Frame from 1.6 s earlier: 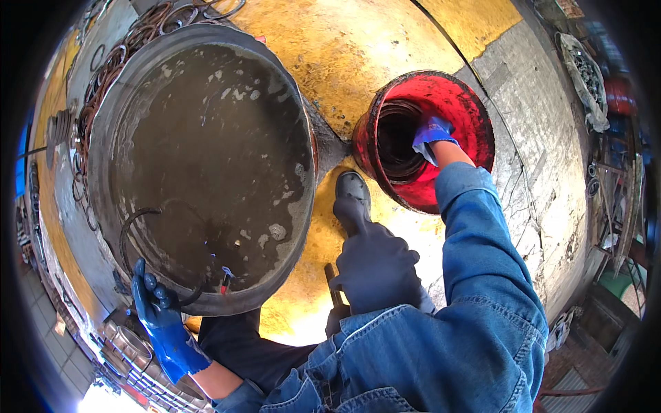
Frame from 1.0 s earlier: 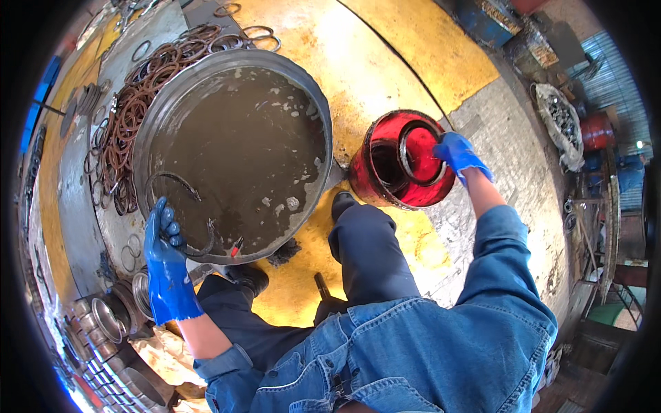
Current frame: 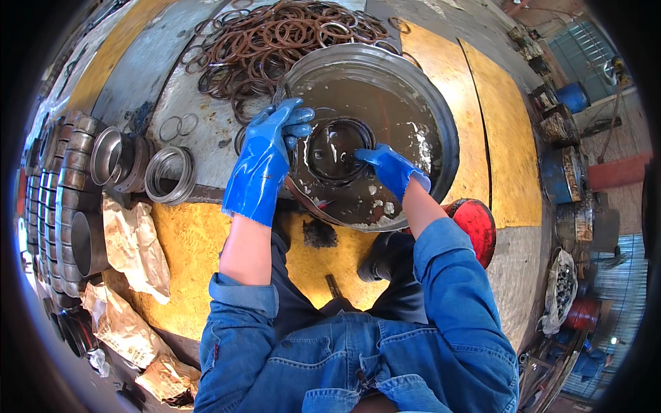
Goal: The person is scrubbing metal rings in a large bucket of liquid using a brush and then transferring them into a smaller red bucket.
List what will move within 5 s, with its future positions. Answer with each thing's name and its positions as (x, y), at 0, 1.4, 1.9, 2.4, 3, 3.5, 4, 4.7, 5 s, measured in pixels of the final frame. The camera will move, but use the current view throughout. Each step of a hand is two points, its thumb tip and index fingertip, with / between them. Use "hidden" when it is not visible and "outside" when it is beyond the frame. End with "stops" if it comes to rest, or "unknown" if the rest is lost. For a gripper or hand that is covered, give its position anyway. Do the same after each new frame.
bundle of thin steel rings: (281, 134) (268, 106) (274, 104) (313, 130) (309, 152) (313, 154) (314, 153) (328, 161) (329, 152)
small bunch of dark metal rings: (340, 152) (331, 131) (320, 108) (320, 99) stops
small bunch of dark metal rings: hidden hidden hidden hidden (432, 232) (433, 238) (446, 231) (464, 128) (394, 120)
left hand: (288, 105)/(299, 103) (280, 101)/(288, 99) (281, 98)/(289, 98) (302, 108)/(309, 108) (295, 136)/(304, 139) (294, 139)/(300, 143) (301, 137)/(307, 140) (340, 122)/(355, 133) (321, 107)/(341, 110)
right hand: (361, 152)/(364, 157) (304, 156)/(313, 150) (319, 126)/(318, 120) (409, 147)/(409, 143) (451, 241)/(448, 250) (436, 247)/(434, 250) (451, 239)/(453, 241) (489, 136)/(482, 135) (414, 138)/(408, 137)

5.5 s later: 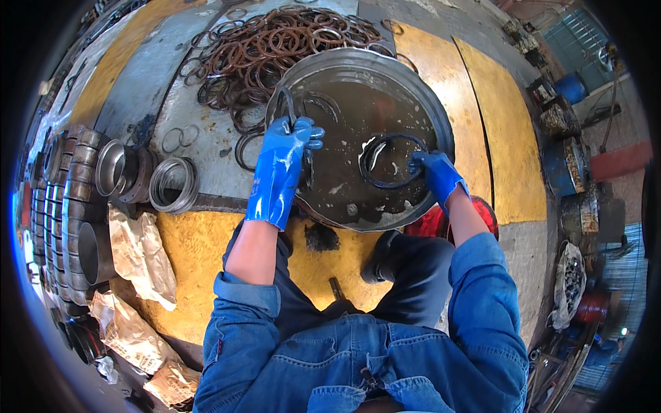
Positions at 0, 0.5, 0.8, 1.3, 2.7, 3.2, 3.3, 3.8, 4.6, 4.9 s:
brush with red-tipped black handle: (284, 166) (284, 166) (284, 166) (284, 166) (284, 166) (284, 166) (295, 165) (333, 165) (402, 150) (361, 151)
bundle of thin steel rings: (292, 129) (324, 129) (325, 129) (319, 132) (311, 127) (285, 106) (284, 109) (318, 123) (330, 180) (325, 190)
small bunch of dark metal rings: (393, 161) (379, 161) (372, 161) (393, 117) (381, 103) stops
left hand: (309, 124)/(310, 120) (313, 136)/(307, 139) (314, 136)/(308, 136) (312, 138)/(308, 142) (295, 126)/(292, 120) (276, 124)/(275, 117) (272, 127)/(271, 119) (301, 132)/(301, 125) (319, 169)/(325, 166) (326, 179)/(329, 166)
right hand: (418, 153)/(413, 160) (376, 181)/(381, 174) (368, 166)/(363, 155) (403, 142)/(400, 131) (336, 203)/(335, 197) (309, 184)/(307, 172) (298, 186)/(295, 180) (328, 184)/(332, 181) (395, 144)/(387, 142) (341, 160)/(339, 161)

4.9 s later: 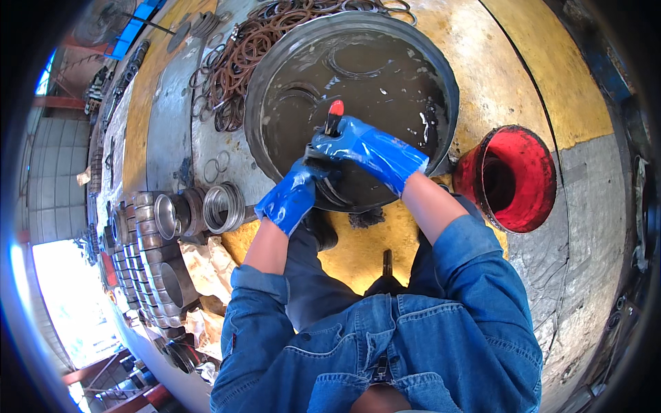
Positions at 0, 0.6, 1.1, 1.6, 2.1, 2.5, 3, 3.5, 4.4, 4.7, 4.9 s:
brush with red-tipped black handle: (329, 129) (381, 114) (348, 103) (354, 104) (368, 97) (394, 108) (386, 94) (371, 104) (405, 98) (382, 96) (314, 121)
bundle of thin steel rings: (333, 173) (344, 160) (341, 166) (327, 162) (343, 157) (355, 155) (350, 161) (342, 160) (357, 138) (334, 156) (327, 163)
left hand: (327, 162)/(331, 147) (320, 140)/(331, 139) (320, 152)/(324, 142) (316, 148)/(323, 140) (327, 151)/(332, 141) (347, 144)/(353, 143) (334, 147)/(340, 144) (330, 156)/(332, 144) (347, 145)/(353, 140) (319, 145)/(330, 145) (319, 150)/(322, 143)
right hand: (319, 146)/(325, 143) (377, 120)/(384, 121) (339, 110)/(339, 118) (334, 115)/(339, 120) (349, 110)/(349, 111) (387, 115)/(395, 117) (387, 91)/(385, 96) (362, 107)/(369, 111) (398, 99)/(402, 104) (371, 97)/(375, 102) (314, 134)/(313, 134)

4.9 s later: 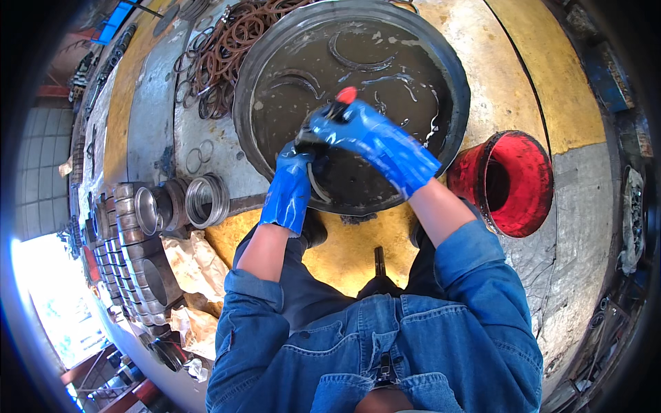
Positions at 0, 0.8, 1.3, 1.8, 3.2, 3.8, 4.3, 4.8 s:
brush with red-tipped black handle: (328, 117) (369, 94) (421, 92) (324, 118) (409, 89) (365, 99) (360, 98) (423, 89)
bundle of thin steel rings: (324, 158) (337, 151) (357, 127) (326, 164) (345, 145) (329, 153) (332, 155) (353, 126)
left hand: (316, 143)/(320, 136) (330, 147)/(332, 138) (349, 136)/(353, 130) (315, 148)/(318, 136) (333, 140)/(342, 138) (322, 150)/(325, 144) (321, 151)/(323, 141) (356, 143)/(361, 136)
right hand: (316, 128)/(313, 127) (351, 97)/(354, 104) (407, 91)/(408, 100) (312, 129)/(313, 127) (393, 81)/(388, 88) (351, 101)/(353, 105) (345, 104)/(349, 108) (407, 89)/(406, 96)

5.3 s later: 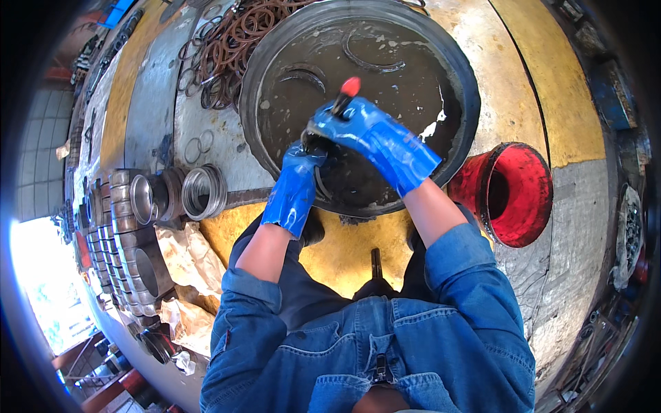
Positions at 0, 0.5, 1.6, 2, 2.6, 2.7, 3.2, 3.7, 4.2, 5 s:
brush with red-tipped black handle: (335, 110) (336, 108) (346, 106) (376, 92) (401, 100) (415, 94) (366, 96) (375, 90) (394, 101) (344, 104)
bundle of thin steel rings: (329, 160) (331, 155) (338, 158) (328, 150) (343, 144) (348, 138) (333, 153) (337, 148) (344, 147) (329, 153)
left hand: (327, 149)/(326, 136) (330, 146)/(331, 136) (328, 141)/(332, 137) (318, 143)/(322, 136) (340, 134)/(344, 134) (349, 134)/(353, 131) (323, 143)/(328, 138) (323, 145)/(326, 138) (334, 139)/(341, 137) (322, 147)/(324, 138)
right hand: (323, 117)/(325, 123) (332, 109)/(331, 112) (340, 115)/(337, 114) (354, 98)/(352, 99) (390, 100)/(395, 105) (402, 92)/(405, 98) (349, 100)/(343, 105) (350, 95)/(348, 97) (381, 102)/(386, 106) (330, 110)/(330, 111)

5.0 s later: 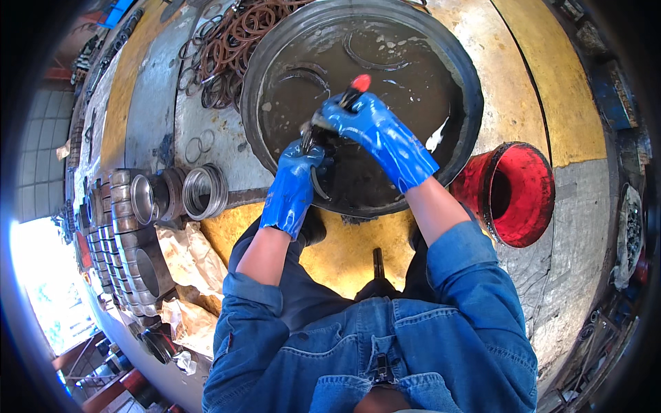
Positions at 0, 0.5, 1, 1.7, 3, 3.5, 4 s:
brush with red-tipped black handle: (341, 105) (333, 109) (412, 94) (349, 102) (420, 87) (373, 96) (383, 100)
bundle of thin steel rings: (327, 155) (328, 159) (346, 141) (328, 157) (338, 148) (327, 150) (336, 150)
left hand: (320, 149)/(322, 140) (323, 146)/(326, 139) (349, 137)/(357, 134) (318, 146)/(320, 139) (328, 135)/(336, 134) (318, 143)/(324, 139) (328, 142)/(332, 139)
right hand: (327, 112)/(327, 112) (327, 112)/(329, 112) (398, 93)/(399, 101) (337, 106)/(336, 107) (402, 84)/(397, 89) (356, 96)/(358, 98) (365, 98)/(369, 106)

